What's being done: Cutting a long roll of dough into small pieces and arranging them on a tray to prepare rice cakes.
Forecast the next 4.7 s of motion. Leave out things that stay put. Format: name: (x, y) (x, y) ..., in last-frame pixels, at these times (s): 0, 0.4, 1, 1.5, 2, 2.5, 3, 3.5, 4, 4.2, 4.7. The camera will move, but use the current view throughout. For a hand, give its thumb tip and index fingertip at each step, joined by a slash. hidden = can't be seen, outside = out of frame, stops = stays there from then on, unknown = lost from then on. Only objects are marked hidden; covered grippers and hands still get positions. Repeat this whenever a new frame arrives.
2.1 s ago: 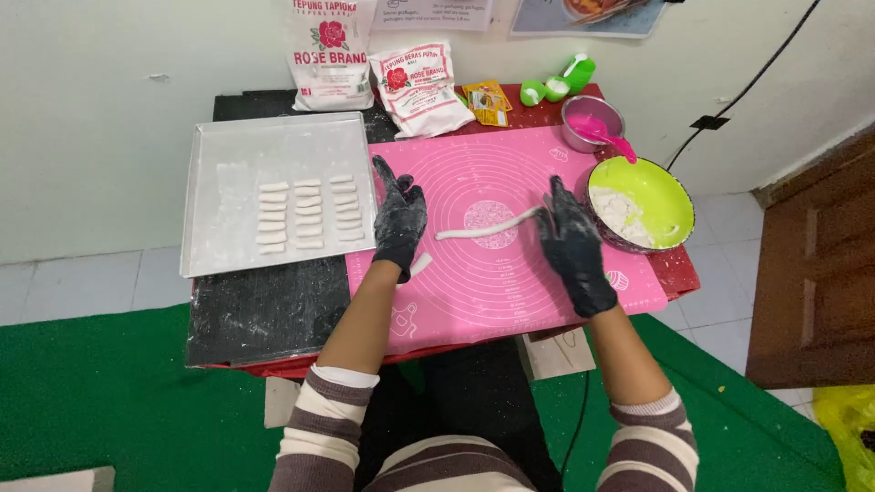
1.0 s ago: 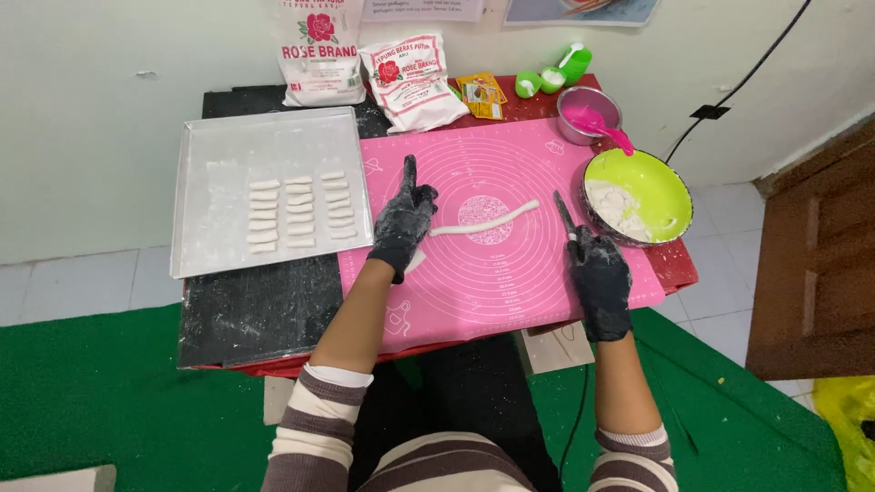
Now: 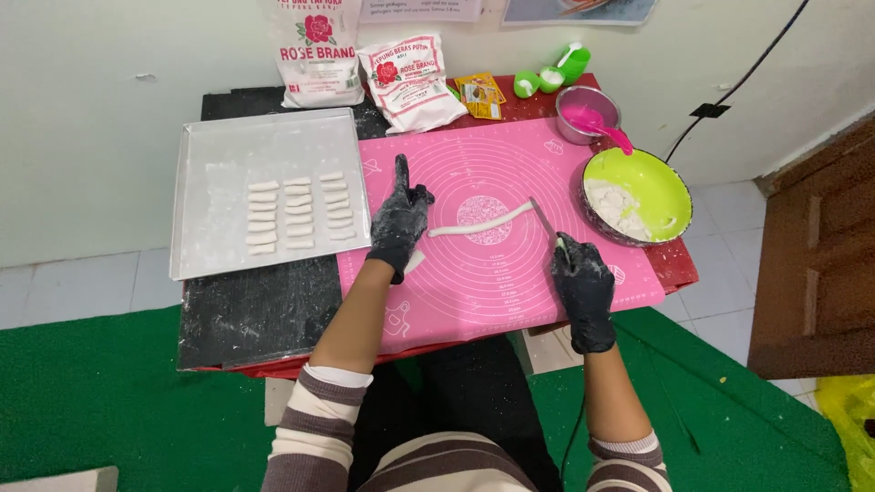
small knife with pale green handle: (548, 227) (547, 228) (556, 223) (582, 204) (540, 178) (599, 189) (652, 192) (613, 201) (525, 230) stops
left hand: (437, 189)/(418, 172) (420, 191)/(399, 159) (421, 191)/(400, 161) (431, 185)/(418, 179) (433, 185)/(420, 186) (432, 185)/(413, 176) (431, 189)/(408, 169) (417, 192)/(394, 159) (424, 189)/(404, 168) (419, 192)/(394, 158) (420, 187)/(395, 159)
right hand: (557, 247)/(560, 234) (556, 247)/(560, 236) (566, 247)/(566, 230) (561, 215)/(577, 201) (538, 198)/(548, 190) (587, 192)/(594, 184) (640, 210)/(652, 202) (611, 225)/(618, 217) (532, 251)/(537, 235) stops

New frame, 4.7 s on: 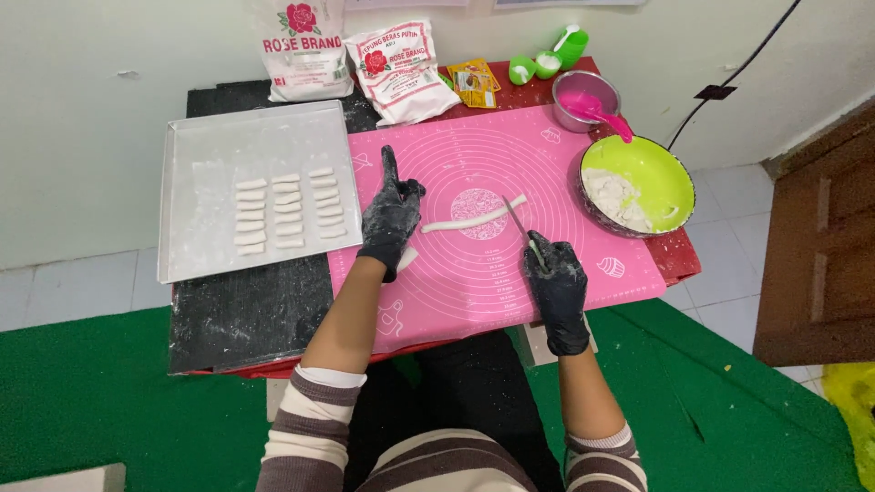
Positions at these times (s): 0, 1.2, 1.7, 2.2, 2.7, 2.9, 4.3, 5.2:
small knife with pale green handle: (522, 230) (529, 223) (530, 223) (505, 238) (501, 241) (501, 241) (508, 238) (500, 241)
left hand: (414, 183)/(388, 154) (425, 184)/(412, 174) (412, 187)/(410, 162) (415, 181)/(421, 207) stops
right hand: (529, 251)/(531, 233) (539, 245)/(538, 228) (539, 242)/(539, 225) (511, 261)/(515, 241) (507, 265)/(509, 245) (506, 265)/(510, 245) (514, 259)/(516, 243) (510, 262)/(508, 242)

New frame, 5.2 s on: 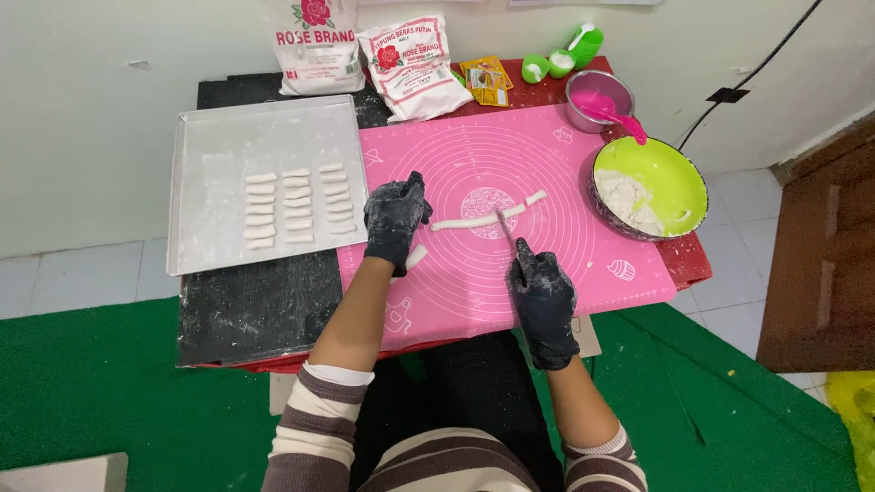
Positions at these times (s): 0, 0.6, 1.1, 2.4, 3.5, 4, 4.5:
small knife with pale green handle: (510, 241) (486, 245) (486, 245) (454, 251) (582, 218) (635, 230) (636, 254)
tiny white dough scrap: hidden hidden hidden (435, 227) (573, 179) hidden hidden
left hand: (421, 179)/(429, 209) (421, 180)/(431, 209) (421, 179)/(430, 208) (414, 174)/(426, 200) (400, 167)/(409, 158) stops
right hand: (519, 262)/(518, 242) (491, 272)/(494, 258) (491, 272)/(494, 259) (462, 281)/(464, 263) (580, 240)/(587, 234) (625, 257)/(633, 237) (630, 288)/(640, 267)

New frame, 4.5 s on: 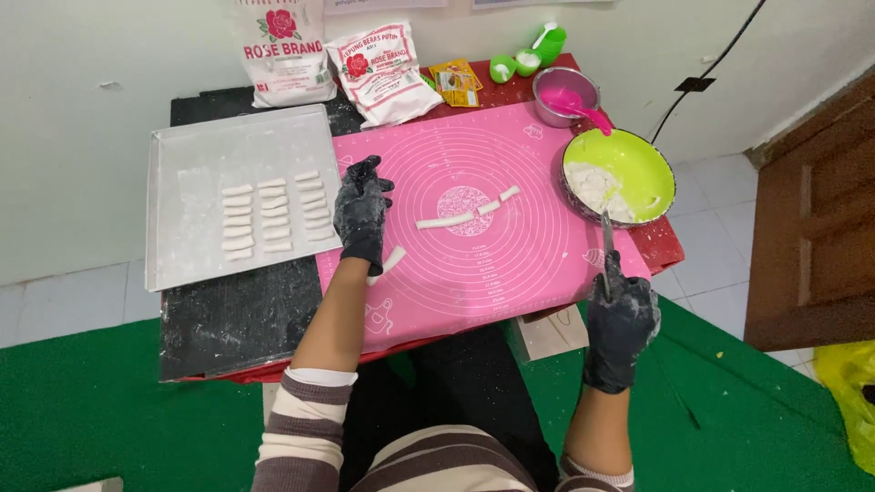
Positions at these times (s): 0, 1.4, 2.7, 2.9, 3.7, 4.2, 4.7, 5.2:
small knife with pale green handle: (607, 242) (634, 268) (632, 251) (639, 261) (645, 261) (468, 240) (447, 242) (465, 239)
left hand: (374, 175)/(379, 160) (361, 166)/(358, 154) (359, 166)/(356, 153) (359, 167)/(356, 154) (357, 166)/(353, 152) (403, 175)/(394, 164) (386, 169)/(375, 153) (386, 168)/(375, 152)
right hand: (604, 276)/(611, 255) (639, 288)/(642, 289) (618, 279)/(631, 261) (638, 282)/(654, 270) (654, 287)/(662, 276) (478, 260)/(489, 235) (451, 271)/(455, 245) (470, 267)/(472, 242)

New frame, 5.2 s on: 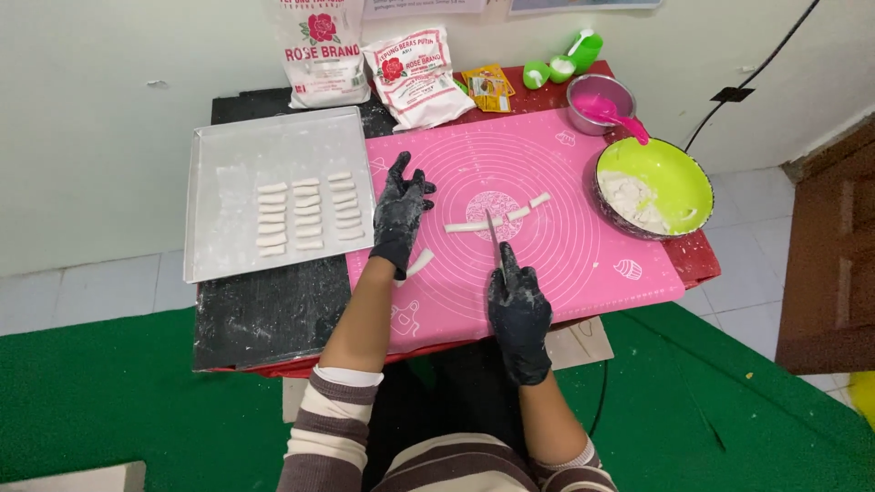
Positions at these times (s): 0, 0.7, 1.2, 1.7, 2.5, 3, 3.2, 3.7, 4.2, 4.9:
small knife with pale green handle: (495, 245) (488, 246) (488, 247) (489, 246) (494, 245) (489, 244) (489, 245) (487, 245) (468, 249) (466, 249)
right hand: (498, 273)/(502, 248) (491, 274)/(496, 252) (492, 275)/(495, 249) (494, 273)/(496, 248) (496, 271)/(499, 249) (490, 270)/(492, 259) (491, 271)/(492, 254) (490, 273)/(491, 252) (474, 276)/(475, 253) (471, 277)/(473, 248)

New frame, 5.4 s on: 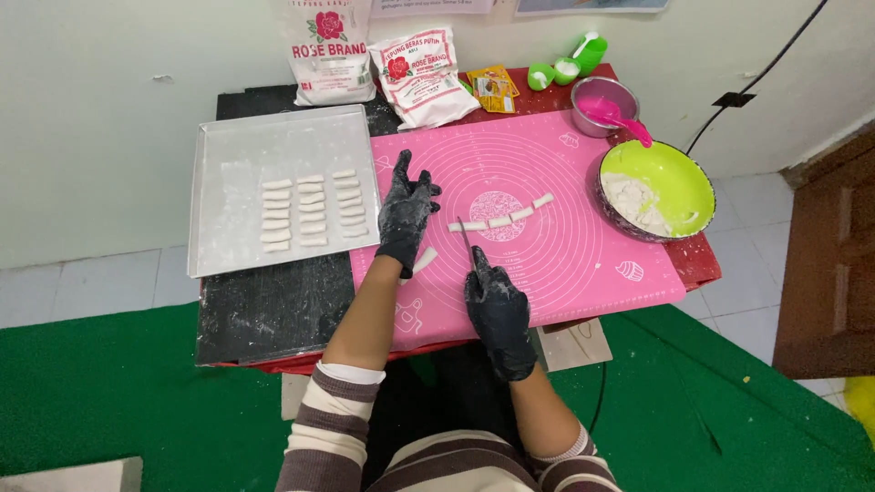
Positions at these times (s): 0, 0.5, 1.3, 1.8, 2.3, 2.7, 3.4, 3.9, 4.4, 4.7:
small knife with pale green handle: (468, 249) (464, 249) (643, 228) (654, 231) (651, 255) (677, 258) (668, 257) (670, 276) (667, 237) (665, 245)
right hand: (473, 275)/(474, 249) (471, 277)/(473, 249) (628, 256)/(648, 241) (654, 260)/(658, 255) (643, 289)/(650, 281) (671, 290)/(684, 276) (663, 280)/(657, 288) (673, 303)/(671, 309) (661, 264)/(666, 254) (656, 278)/(671, 258)

